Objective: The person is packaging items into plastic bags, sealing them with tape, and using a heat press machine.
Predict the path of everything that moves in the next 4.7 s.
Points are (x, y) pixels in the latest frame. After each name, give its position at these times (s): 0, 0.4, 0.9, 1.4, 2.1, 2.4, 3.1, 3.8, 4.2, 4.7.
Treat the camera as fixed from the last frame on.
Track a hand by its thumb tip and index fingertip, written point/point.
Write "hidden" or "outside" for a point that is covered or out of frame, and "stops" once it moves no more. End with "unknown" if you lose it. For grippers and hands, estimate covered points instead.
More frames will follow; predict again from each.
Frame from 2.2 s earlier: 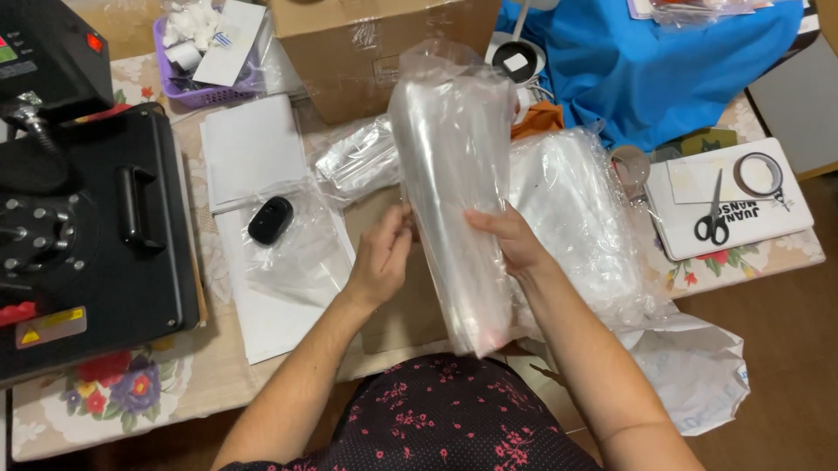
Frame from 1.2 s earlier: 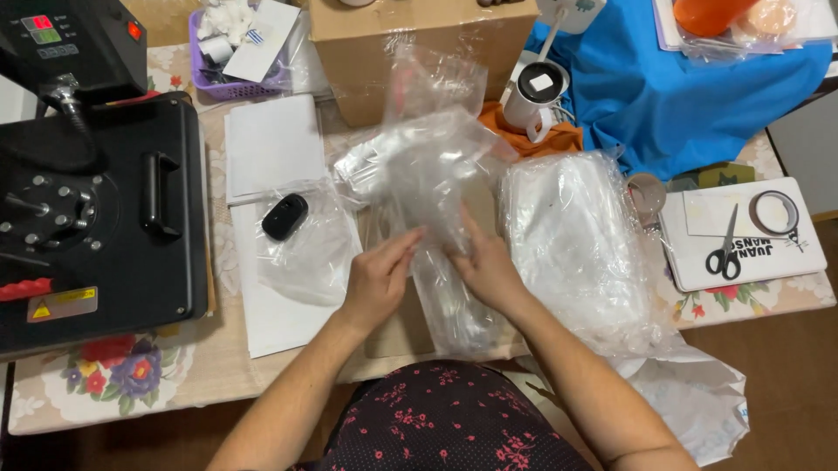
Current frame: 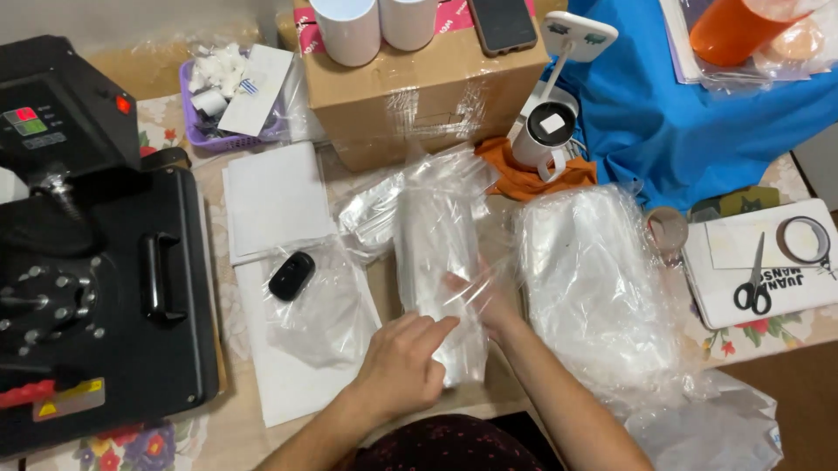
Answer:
bundle of narrow clear plastic bags: (440, 275) (430, 270) (409, 267) (407, 270) (430, 289) (440, 279) (434, 282) (452, 266) stops
black swing-away heat press: (79, 301) (79, 301) (79, 301) (79, 301) (79, 301) (79, 301) (79, 301) (79, 301) (79, 301) (114, 293)
left hand: (429, 361)/(455, 321) (503, 256)/(489, 201) (486, 246)/(485, 234) (569, 281)/(591, 278) (406, 329)/(387, 325) (435, 303)/(433, 310) (433, 298)/(427, 302) (429, 373)/(423, 357) outside/(167, 468) outside
right hand: (444, 273)/(452, 248) (461, 247)/(460, 221) (453, 199)/(455, 175) (415, 234)/(422, 197) (477, 323)/(487, 297) (472, 293)/(488, 274) (438, 308)/(460, 272) (530, 353)/(519, 309) (325, 462)/(303, 428) (3, 423)/(18, 393)

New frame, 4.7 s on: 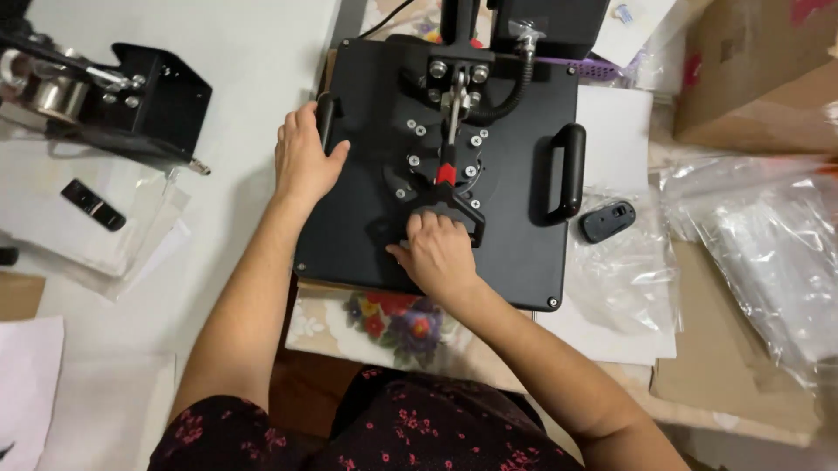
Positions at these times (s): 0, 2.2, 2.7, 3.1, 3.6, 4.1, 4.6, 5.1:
black swing-away heat press: (439, 170) (446, 164) (410, 154) (315, 89) (296, 9) (278, 82) stops
brown teflon sheet: hidden hidden (422, 161) (422, 161) (422, 161) (422, 161) (469, 191) (460, 198)
left hand: (344, 145)/(313, 105) (318, 128)/(318, 83) (298, 88)/(272, 16) (82, 128)/(29, 107) (135, 241)/(101, 229) (275, 188)/(276, 190) (310, 172)/(307, 173) (313, 166)/(305, 169)

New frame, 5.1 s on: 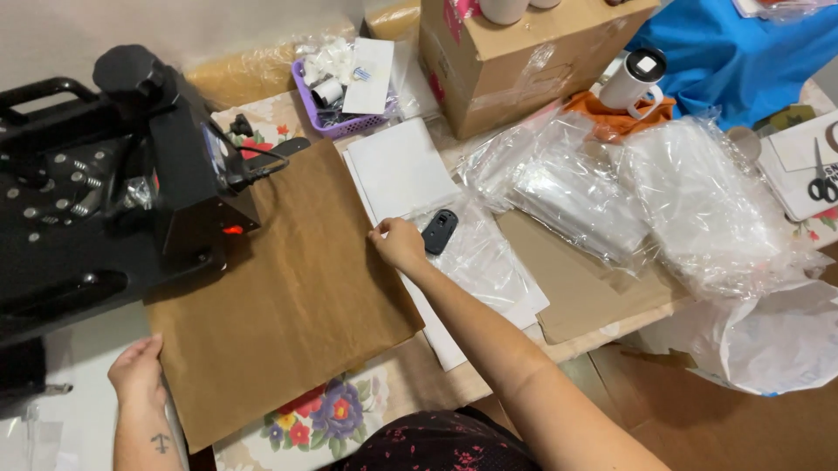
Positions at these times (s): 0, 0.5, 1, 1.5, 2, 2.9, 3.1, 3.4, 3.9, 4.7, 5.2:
brown teflon sheet: (285, 294) (255, 354) outside (315, 419) stops
white paper sheet: hidden (234, 300) (234, 300) (234, 300) (234, 300) (230, 301) (183, 364) outside outside stops
left hand: (157, 332)/(153, 339) (120, 441)/(125, 443) outside (184, 413)/(175, 401) (136, 398)/(163, 394) (146, 371)/(151, 373) outside outside outside (463, 350)/(450, 325) (455, 317)/(431, 309)
right hand: (373, 232)/(375, 238) (396, 277)/(404, 277) (421, 368)/(423, 362) (416, 314)/(413, 304) (311, 291)/(309, 306) (277, 316)/(289, 314) (306, 313)/(307, 314) (235, 365)/(238, 368) (240, 432)/(242, 431) (498, 313)/(503, 311) (450, 240)/(434, 233)

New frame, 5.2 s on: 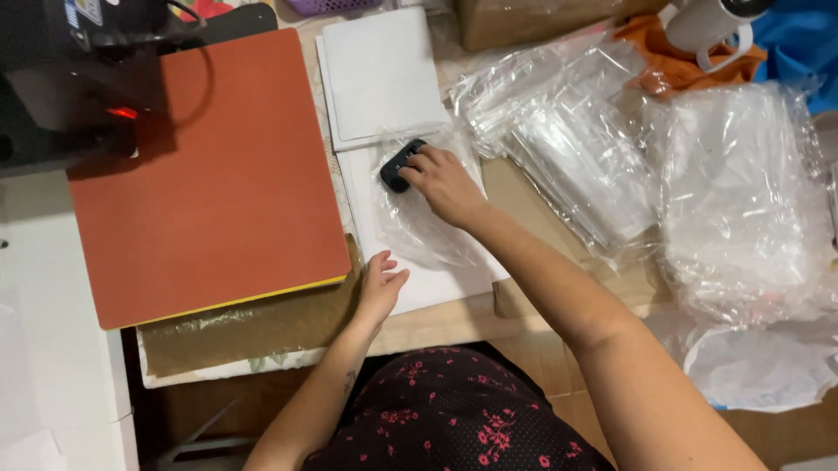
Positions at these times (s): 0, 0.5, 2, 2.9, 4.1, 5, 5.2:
white paper sheet: (422, 229) (422, 229) (422, 229) (425, 224) (270, 264) (179, 189) (179, 189)
black computer mouse: (403, 165) (433, 164) (616, 161) stops
single clear plastic bag: (426, 216) (443, 200) (604, 161) (604, 161) hidden hidden hidden
left hand: (407, 269)/(386, 252) (409, 220)/(405, 224) (422, 258)/(383, 227) (415, 257)/(373, 231) (226, 330)/(227, 308) (115, 256)/(109, 246) (162, 357)/(158, 341)
right hand: (425, 179)/(408, 168) (435, 186)/(440, 138) (453, 219)/(482, 192) (473, 203)/(484, 200) (335, 222)/(342, 219) (207, 176)/(237, 153) (279, 318)/(273, 308)

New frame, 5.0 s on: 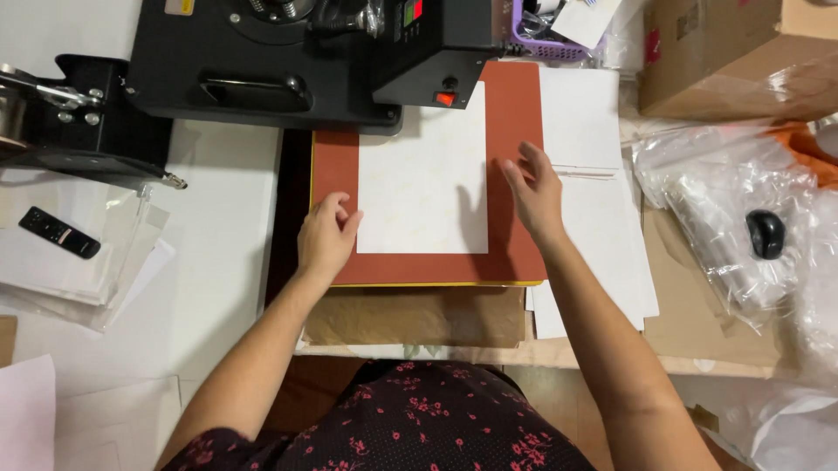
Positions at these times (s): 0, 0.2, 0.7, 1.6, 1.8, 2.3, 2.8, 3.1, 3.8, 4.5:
black swing-away heat press: (275, 46) (275, 46) (275, 46) (275, 46) (275, 46) (275, 46) (275, 46) (284, 29) (269, 58) (421, 154)
brown teflon sheet: (416, 317) (416, 317) (419, 332) (404, 216) (413, 201) (429, 174) (422, 178) stops
left hand: (361, 218)/(351, 208) (366, 322)/(363, 306) (318, 361)/(327, 352) (287, 201)/(272, 216) (305, 266)/(302, 259) (319, 249)/(310, 242) (311, 260)/(299, 240) (257, 293)/(246, 280) (141, 283)/(129, 278) (284, 103)/(247, 76)
right hand: (505, 166)/(519, 152) (497, 306)/(496, 295) (524, 367)/(515, 368) (528, 107)/(529, 108) (528, 82)/(529, 84) (546, 52)/(552, 47) (240, 97)/(231, 73) (199, 96)/(233, 81) (256, 161)/(295, 153) (554, 198)/(547, 180)

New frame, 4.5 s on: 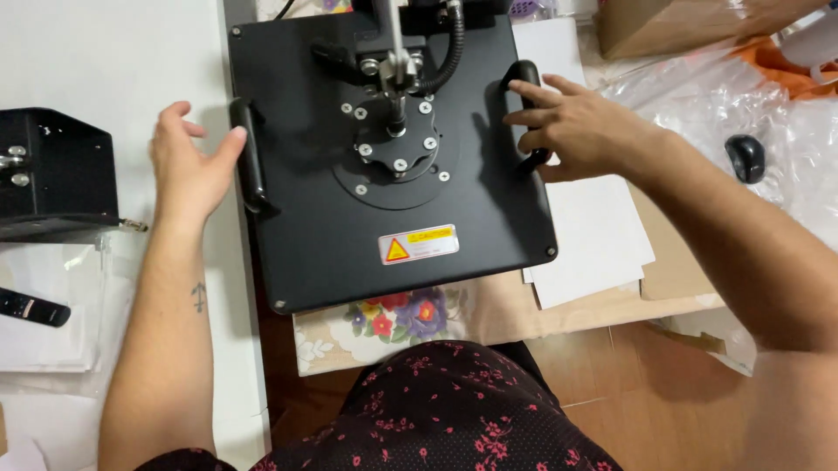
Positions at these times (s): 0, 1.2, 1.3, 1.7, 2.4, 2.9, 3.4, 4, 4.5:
black swing-away heat press: (393, 150) (410, 151) (410, 148) (405, 145) (398, 149) (393, 150) (403, 158) (392, 155) (431, 136)
left hand: (235, 130)/(187, 108) (283, 144)/(263, 106) (286, 142)/(267, 104) (274, 139)/(257, 99) (278, 146)/(265, 107) (283, 147)/(269, 108) (288, 150)/(274, 108) (279, 144)/(263, 106) unknown

